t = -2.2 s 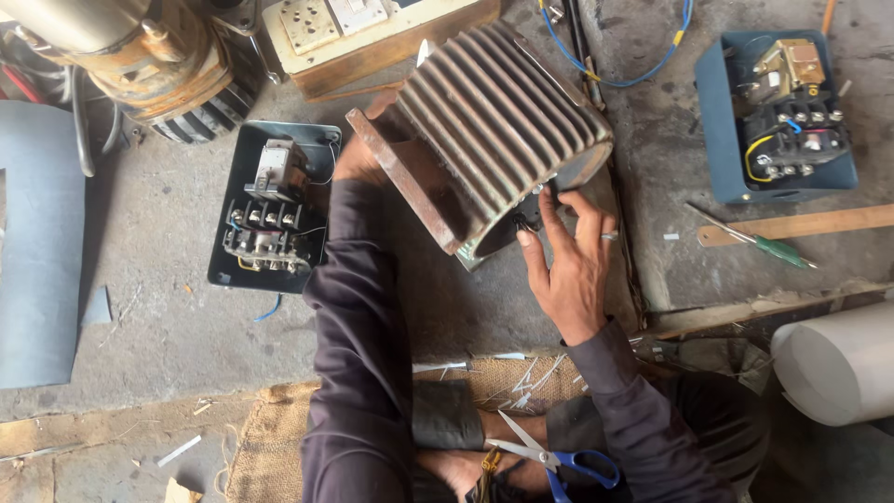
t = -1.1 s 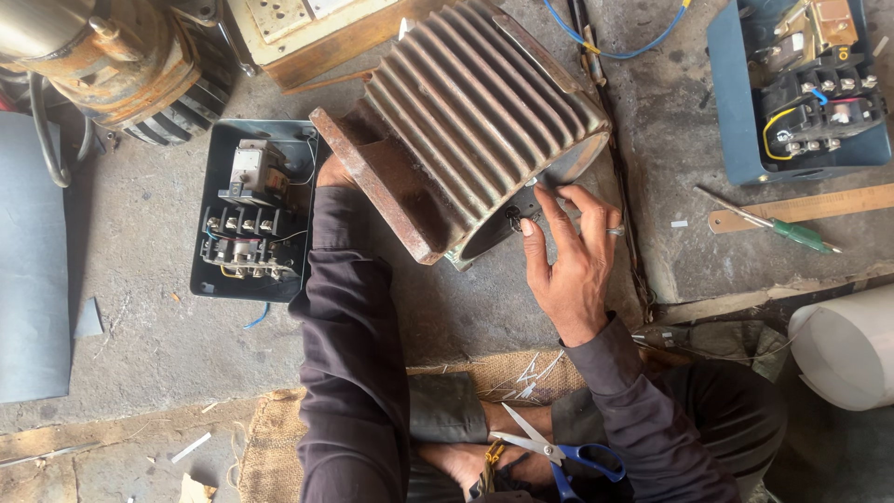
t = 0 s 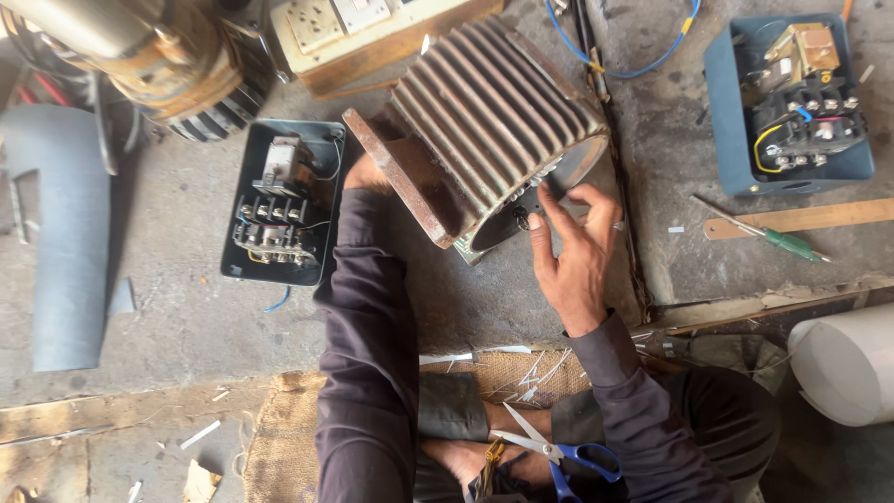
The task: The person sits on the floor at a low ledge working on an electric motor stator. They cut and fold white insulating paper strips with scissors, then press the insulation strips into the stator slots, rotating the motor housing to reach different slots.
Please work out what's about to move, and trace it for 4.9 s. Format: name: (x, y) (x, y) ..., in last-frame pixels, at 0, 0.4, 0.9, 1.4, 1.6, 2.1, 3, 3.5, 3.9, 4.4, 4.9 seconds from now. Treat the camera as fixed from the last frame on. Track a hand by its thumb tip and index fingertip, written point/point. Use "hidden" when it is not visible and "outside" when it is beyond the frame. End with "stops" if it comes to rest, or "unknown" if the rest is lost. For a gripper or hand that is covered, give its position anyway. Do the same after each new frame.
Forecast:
ribbed metal motor stator housing: (482, 137) (460, 147) (555, 140) (559, 147) (563, 146) (525, 149) (422, 134) (443, 201) stops
white insulating paper strip: hidden hidden hidden hidden hidden hidden hidden (587, 343) (548, 438) (540, 455) outside
left hand: (435, 165)/(442, 137) (402, 160)/(396, 125) (428, 152)/(452, 124) (450, 150)/(468, 124) (456, 149)/(470, 121) (387, 161)/(421, 132) (259, 92)/(305, 39) (304, 326)/(299, 272) (535, 450)/(539, 437) (521, 448)/(522, 434) outside
right hand: (532, 220)/(542, 187) (532, 210)/(537, 175) (626, 192)/(610, 168) (627, 178)/(606, 174) (635, 180)/(616, 153) (602, 141)/(588, 125) (495, 167)/(499, 167) (631, 382)/(635, 383) (590, 472)/(592, 468) (569, 496)/(560, 467) (596, 483)/(591, 446)

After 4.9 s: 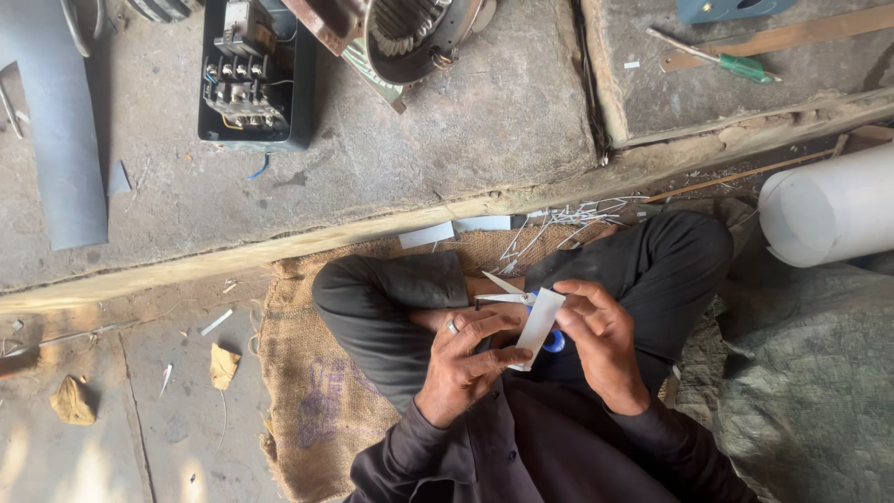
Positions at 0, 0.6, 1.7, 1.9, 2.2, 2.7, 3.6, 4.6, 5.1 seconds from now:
white insulating paper strip: (536, 328) (542, 308) (571, 307) (571, 310) (566, 308) (560, 311) (509, 305) (516, 306) (513, 319)
left hand: (517, 359)/(529, 353) (493, 323)/(504, 312) (625, 319)/(602, 279) (603, 319)/(595, 282) (566, 307)/(567, 267) (533, 463)/(553, 402) (480, 316)/(477, 303) (474, 318)/(466, 282) (500, 317)/(492, 292)
right hand: (560, 314)/(556, 286) (559, 293)/(568, 261) (587, 296)/(596, 264) (588, 293)/(598, 261) (581, 298)/(589, 264) (571, 298)/(578, 269) (538, 300)/(537, 281) (556, 290)/(547, 282) (537, 307)/(540, 298)

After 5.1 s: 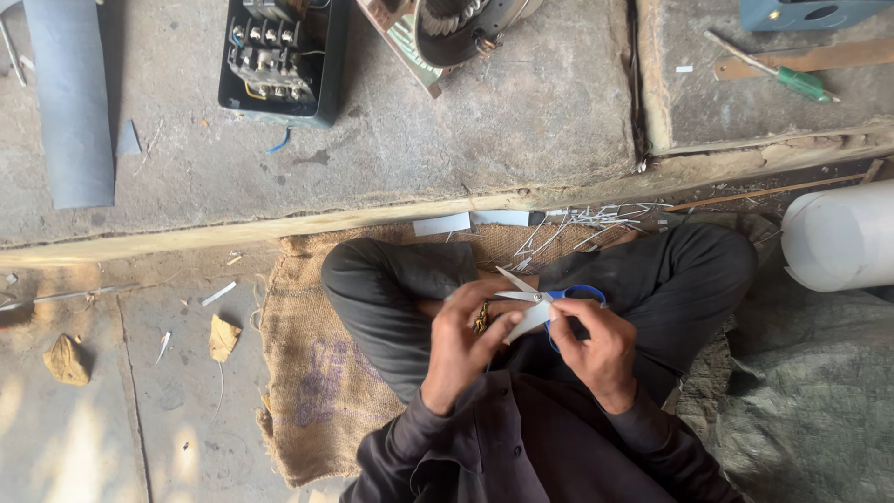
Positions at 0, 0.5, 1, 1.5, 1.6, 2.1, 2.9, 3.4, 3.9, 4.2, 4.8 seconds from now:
white insulating paper strip: (529, 321) (523, 342) (544, 350) (537, 349) (540, 350) (536, 342) (537, 352) (542, 363) (544, 360) (546, 363) (552, 366)
left hand: (516, 318)/(511, 292) (526, 320)/(524, 317) (523, 324)/(532, 322) (528, 328)/(529, 320) (531, 330)/(530, 320) (533, 329)/(530, 317) (537, 332)/(532, 324) (540, 334)/(535, 328) (537, 334)/(533, 329) (536, 334)/(530, 330) (547, 341)/(541, 331)
right hand: (554, 310)/(558, 302) (539, 325)/(539, 315) (552, 316)/(546, 319) (543, 327)/(542, 315) (545, 324)/(547, 315) (547, 335)/(546, 315) (548, 333)/(551, 321) (551, 333)/(557, 323) (551, 333)/(554, 323) (552, 336)/(554, 323) (561, 337)/(560, 323)

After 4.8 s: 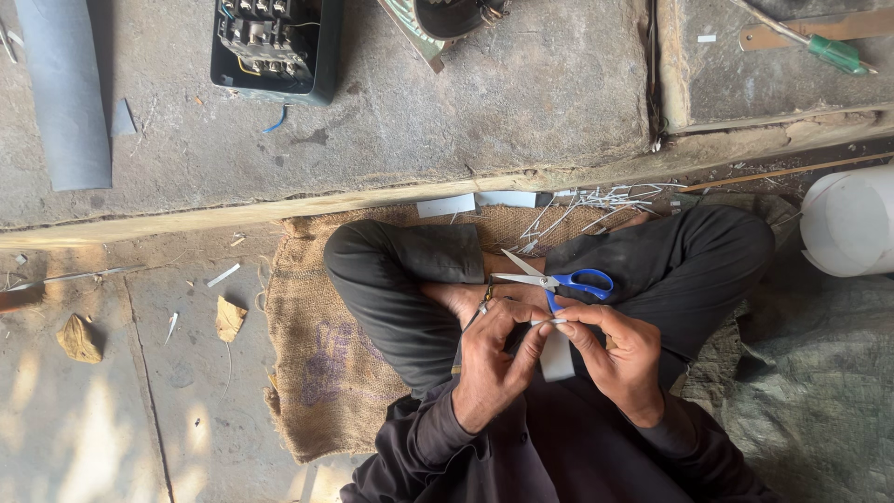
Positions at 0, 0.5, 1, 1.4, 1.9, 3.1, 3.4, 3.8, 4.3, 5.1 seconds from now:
right hand: (566, 322)/(566, 308) (563, 329)/(566, 316) (563, 330)/(566, 319) (567, 331)/(568, 316) (567, 331)/(570, 318) (565, 325)/(565, 318) (574, 320)/(573, 309) (563, 330)/(562, 317) (564, 333)/(567, 320) (562, 334)/(567, 327)

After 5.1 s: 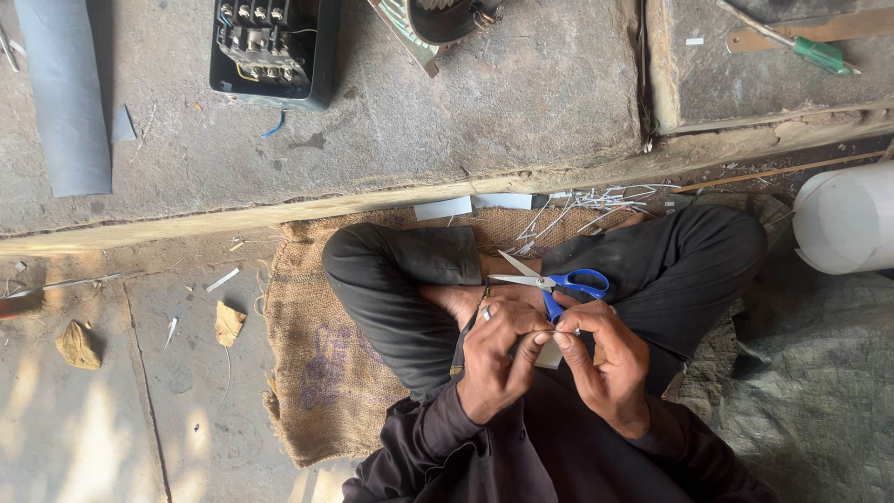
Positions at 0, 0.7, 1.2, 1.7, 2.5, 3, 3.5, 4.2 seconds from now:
white insulating paper strip: (549, 351) (551, 323) hidden hidden (678, 69) (645, 79) stops
green-handled screwdriver: (795, 45) (795, 45) (795, 45) (681, 3) outside stops
long rusty metal ruler: (812, 32) (812, 32) (812, 32) (812, 32) outside outside outside outside
left hand: (547, 331)/(544, 326) (547, 326)/(544, 314) (520, 267)/(518, 258) (568, 243)/(572, 232) (681, 95)/(697, 69) (689, 135)/(692, 76) stops
right hand: (558, 332)/(563, 325) (560, 327)/(560, 318) (729, 151)/(745, 130) (670, 14)/(691, 6) (718, 75)/(727, 43) (707, 68)/(704, 53) (684, 76)/(687, 59) (677, 68)/(688, 49)

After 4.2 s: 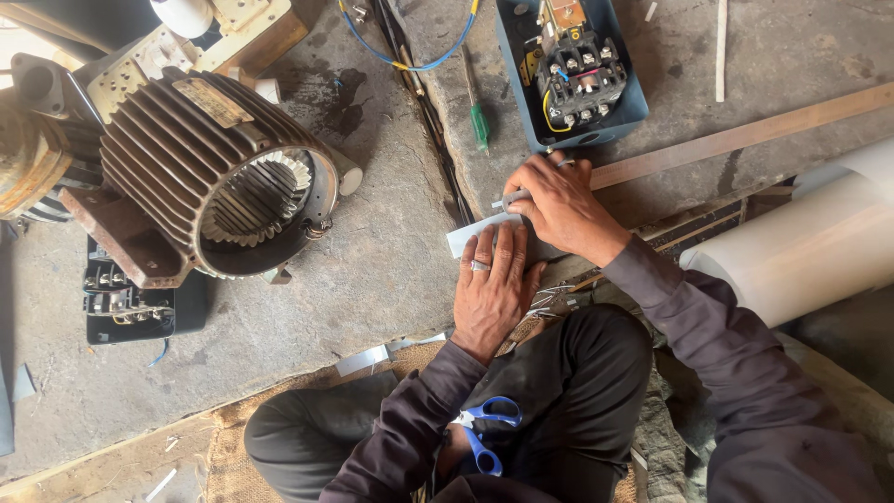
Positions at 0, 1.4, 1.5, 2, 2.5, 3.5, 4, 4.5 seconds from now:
white insulating paper strip: (482, 232) (482, 220) (481, 220) (483, 216) (478, 215) (498, 371) (450, 393) (447, 399)
long rusty metal ruler: (710, 147) (693, 178) (689, 176) (699, 183) (708, 177) (627, 307) stops
left hand: (540, 265)/(518, 223) (532, 268)/(503, 215) (534, 268)/(502, 216) (533, 266)/(501, 212) (535, 261)/(501, 207) (480, 365)/(483, 352) (456, 415)/(440, 373) (454, 417)/(437, 377)
right hand: (513, 208)/(515, 193) (519, 217)/(517, 206) (520, 219)/(518, 208) (523, 238)/(523, 228) (521, 209)/(523, 202) (515, 340)/(514, 329) (471, 407)/(467, 395) (466, 413)/(459, 402)

